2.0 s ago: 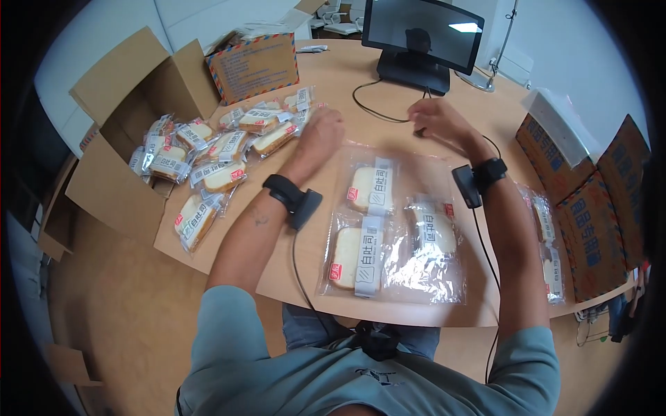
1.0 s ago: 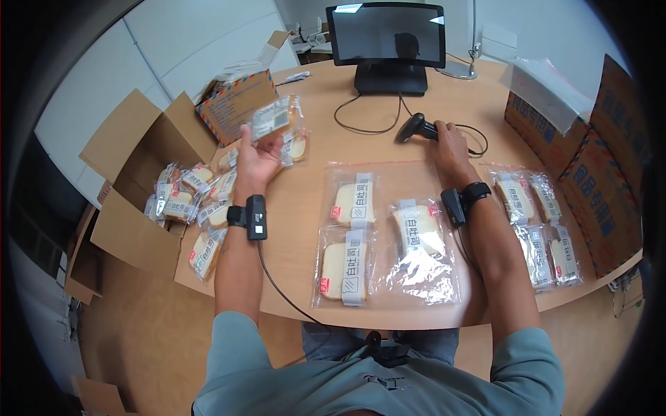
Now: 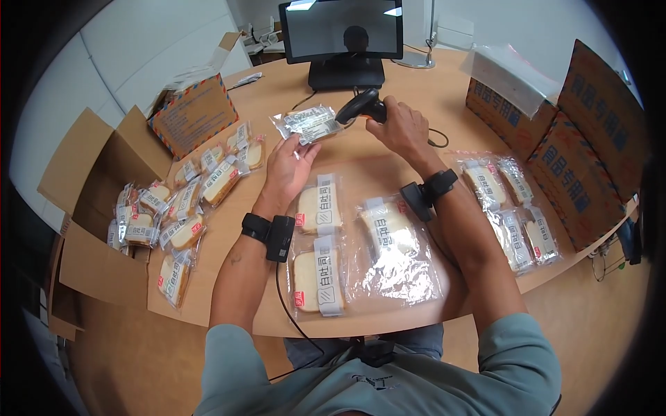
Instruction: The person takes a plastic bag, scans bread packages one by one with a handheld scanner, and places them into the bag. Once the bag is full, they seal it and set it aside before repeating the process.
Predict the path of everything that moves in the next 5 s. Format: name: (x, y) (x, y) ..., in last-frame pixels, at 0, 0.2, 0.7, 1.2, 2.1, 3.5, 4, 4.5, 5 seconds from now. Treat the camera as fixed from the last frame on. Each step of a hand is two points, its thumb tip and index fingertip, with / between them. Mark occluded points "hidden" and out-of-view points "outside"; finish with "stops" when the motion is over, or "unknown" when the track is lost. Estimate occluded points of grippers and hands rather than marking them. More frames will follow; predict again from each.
black handheld barcode scanner: (366, 106) (365, 107) (383, 112) (391, 117) stops
wrapped bread slice: (308, 124) (307, 124) (300, 117) (336, 111) (352, 112) (371, 168) (374, 186) (374, 192) (374, 192)
left hand: (297, 135)/(299, 129) (295, 135)/(300, 128) (301, 137)/(300, 118) (308, 148)/(327, 110) (335, 168)/(332, 162) (334, 165)/(325, 166) (333, 167)/(326, 167) (332, 168)/(326, 166) (310, 151)/(305, 159)
right hand: (368, 121)/(389, 111) (367, 123)/(386, 113) (389, 125)/(400, 120) (368, 87)/(375, 105) (367, 104)/(363, 83) (375, 135)/(370, 137) (372, 156)/(368, 158) (371, 157)/(369, 161) (374, 153)/(371, 152)

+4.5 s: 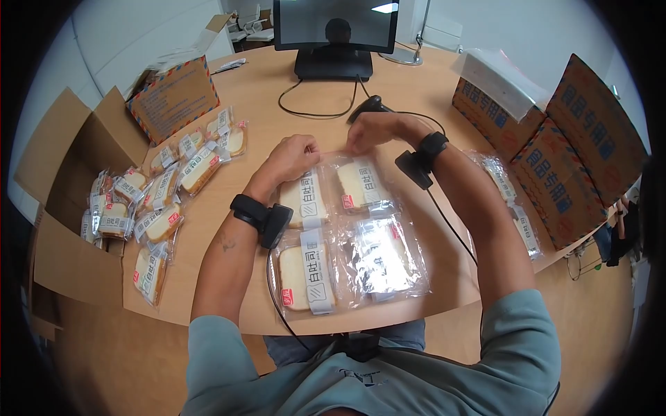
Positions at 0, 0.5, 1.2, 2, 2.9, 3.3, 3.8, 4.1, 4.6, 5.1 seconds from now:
clear plastic zip bag: (347, 227) (346, 225) (341, 224) (339, 224) (337, 225) (337, 223) (339, 223) (339, 224) (339, 223) (338, 198)
wrapped bread slice: (360, 184) (360, 184) (360, 184) (360, 184) (360, 181) (359, 181) (361, 181) (360, 181) (359, 181) (365, 146)
wrapped bread slice: (303, 201) (303, 201) (303, 201) (303, 201) (300, 196) (302, 194) (305, 194) (304, 194) (304, 195) (297, 166)
left hand: (319, 158)/(313, 156) (296, 139)/(291, 148) (278, 165)/(276, 170) (280, 160)/(277, 158) (273, 151)/(275, 154) (285, 154)/(280, 151) (284, 165)/(278, 148) (294, 161)/(288, 153) (288, 159)/(287, 154) (273, 114)/(269, 110)
right hand: (360, 149)/(357, 153) (364, 144)/(360, 143) (368, 152)/(371, 155) (383, 151)/(387, 153) (381, 145)/(381, 152) (371, 151)/(373, 149) (378, 162)/(378, 163) (370, 150)/(370, 155) (371, 150)/(371, 153) (387, 102)/(387, 109)

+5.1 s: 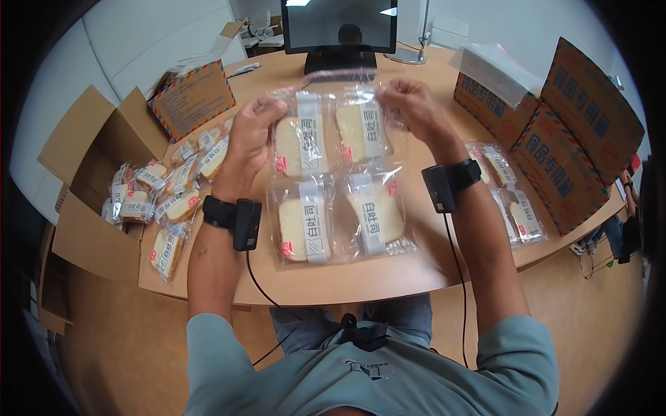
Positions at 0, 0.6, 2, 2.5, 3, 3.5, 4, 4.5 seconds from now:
clear plastic zip bag: (337, 172) (332, 138) (501, 188) (500, 188) (500, 191) stops
wrapped bread slice: (361, 129) (364, 96) (500, 160) stops
wrapped bread slice: (375, 212) (371, 178) (522, 214) (522, 208) stops
wrapped bread slice: (301, 142) (285, 106) (470, 163) stops
wrapped bread slice: (304, 226) (301, 192) (486, 219) (486, 215) (491, 222) (493, 217) stops
left hand: (282, 104)/(279, 101) (255, 70)/(254, 67) (458, 137)/(454, 127) (481, 164)/(477, 136) (495, 187)/(477, 160) (501, 214)/(495, 185) (505, 199)/(495, 171) (324, 135)/(322, 139)
right hand: (379, 91)/(380, 98) (397, 50)/(394, 54) (505, 134)/(506, 139) (511, 138)/(512, 129) (502, 160)/(498, 145) (506, 163)/(504, 148) (514, 103)/(516, 102) (497, 91)/(498, 89)

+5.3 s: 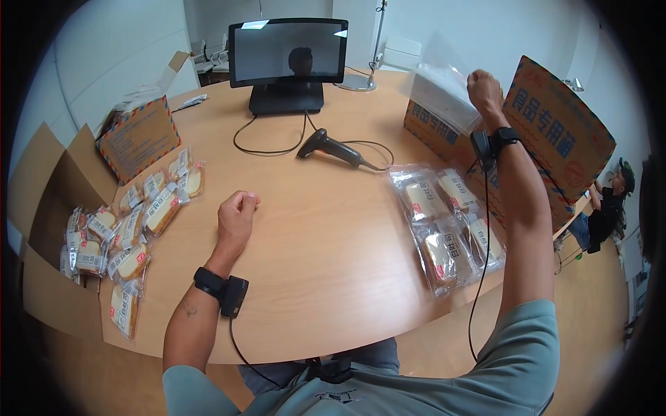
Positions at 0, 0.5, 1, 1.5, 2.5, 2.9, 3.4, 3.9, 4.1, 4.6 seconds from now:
black handheld barcode scanner: (330, 147) (330, 147) (330, 147) (330, 147) (325, 135) (323, 125) (297, 143) (289, 149) (292, 147) (317, 146)
clear plastic zip bag: (450, 73) (368, 132) (272, 248) (274, 262) (280, 260) stops
wrapped bread slice: (163, 209) (163, 209) (163, 209) (163, 209) (154, 208) (225, 159) (257, 174) (257, 175) (253, 172) (214, 158)
left hand: (252, 194)/(256, 203) (140, 153)/(154, 145) (259, 298)/(262, 262) (281, 306)/(267, 268) (171, 206)/(167, 193) (204, 162)/(210, 153) (242, 165)/(252, 157) (242, 165)/(253, 157) (238, 162)/(249, 155) (202, 165)/(204, 148)
right hand: (470, 77)/(472, 80) (300, 189)/(291, 184) (302, 333)/(282, 323) (356, 310)/(353, 299) (334, 147)/(341, 138) (330, 138)/(341, 122) (297, 156)/(314, 137) (293, 160)/(307, 143) (294, 162)/(307, 144) (324, 158)/(331, 144)

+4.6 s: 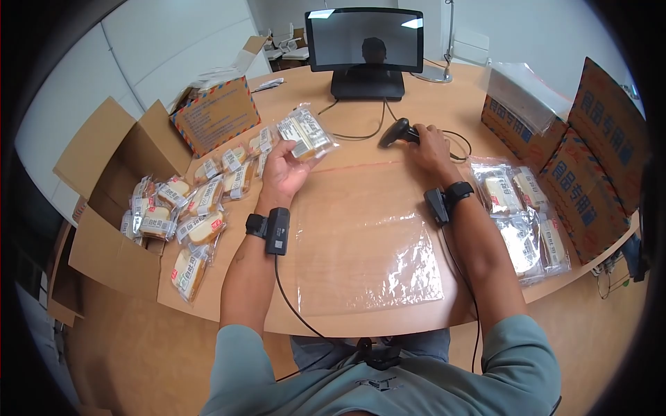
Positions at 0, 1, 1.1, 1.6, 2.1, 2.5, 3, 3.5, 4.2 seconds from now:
wrapped bread slice: (305, 133) (342, 136) (341, 134) (343, 131) (345, 165) (333, 219) (331, 234) stops
wrapped bread slice: (206, 196) (206, 196) (206, 196) (206, 196) (206, 196) (206, 196) (206, 196) (229, 176) (278, 139)
left hand: (293, 140)/(294, 124) (313, 185)/(315, 175) (312, 186)/(313, 175) (312, 181)/(311, 181) (317, 180)/(319, 175) (318, 177)/(316, 178) (313, 176)/(312, 175) (226, 170)/(213, 168) (253, 137)/(281, 124)
right hand: (410, 144)/(416, 131) (365, 124)/(366, 126) (365, 122)/(367, 124) (367, 117)/(369, 117) (357, 138)/(360, 140) (320, 167)/(331, 182) (328, 182)/(330, 180) (420, 130)/(423, 119) (410, 136)/(417, 123)

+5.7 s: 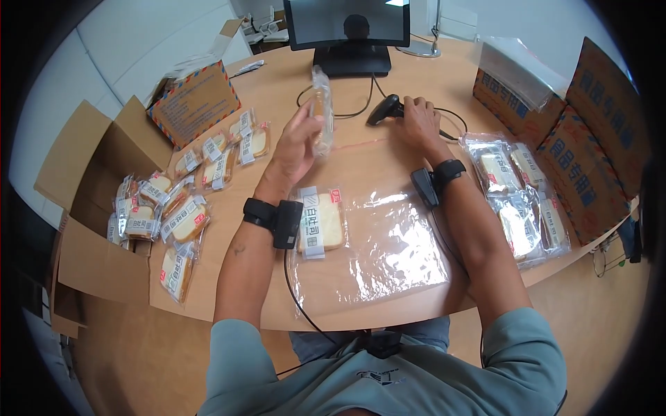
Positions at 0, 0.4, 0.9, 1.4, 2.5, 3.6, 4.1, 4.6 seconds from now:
black handheld barcode scanner: (391, 108) (390, 110) (388, 112) (388, 112) (388, 112) (393, 109) (398, 98) (353, 106)
wrapped bread slice: (322, 112) (339, 112) (340, 101) (343, 132) (382, 207) stops
wrapped bread slice: (186, 220) (186, 220) (186, 220) (186, 220) (186, 220) (180, 202) (292, 127) (316, 131)
left hand: (319, 119)/(327, 103) (340, 141)/(327, 99) (326, 165)/(318, 164) (329, 154)/(322, 158) (326, 159)/(322, 153) (189, 217)/(187, 200) (285, 127)/(286, 112) (303, 116)/(320, 112)
right hand: (399, 116)/(408, 108) (357, 94)/(354, 95) (367, 84)/(363, 83) (359, 108)/(353, 108) (364, 154)/(378, 158) (399, 119)/(406, 110) (397, 112)/(411, 102) (356, 118)/(369, 99)

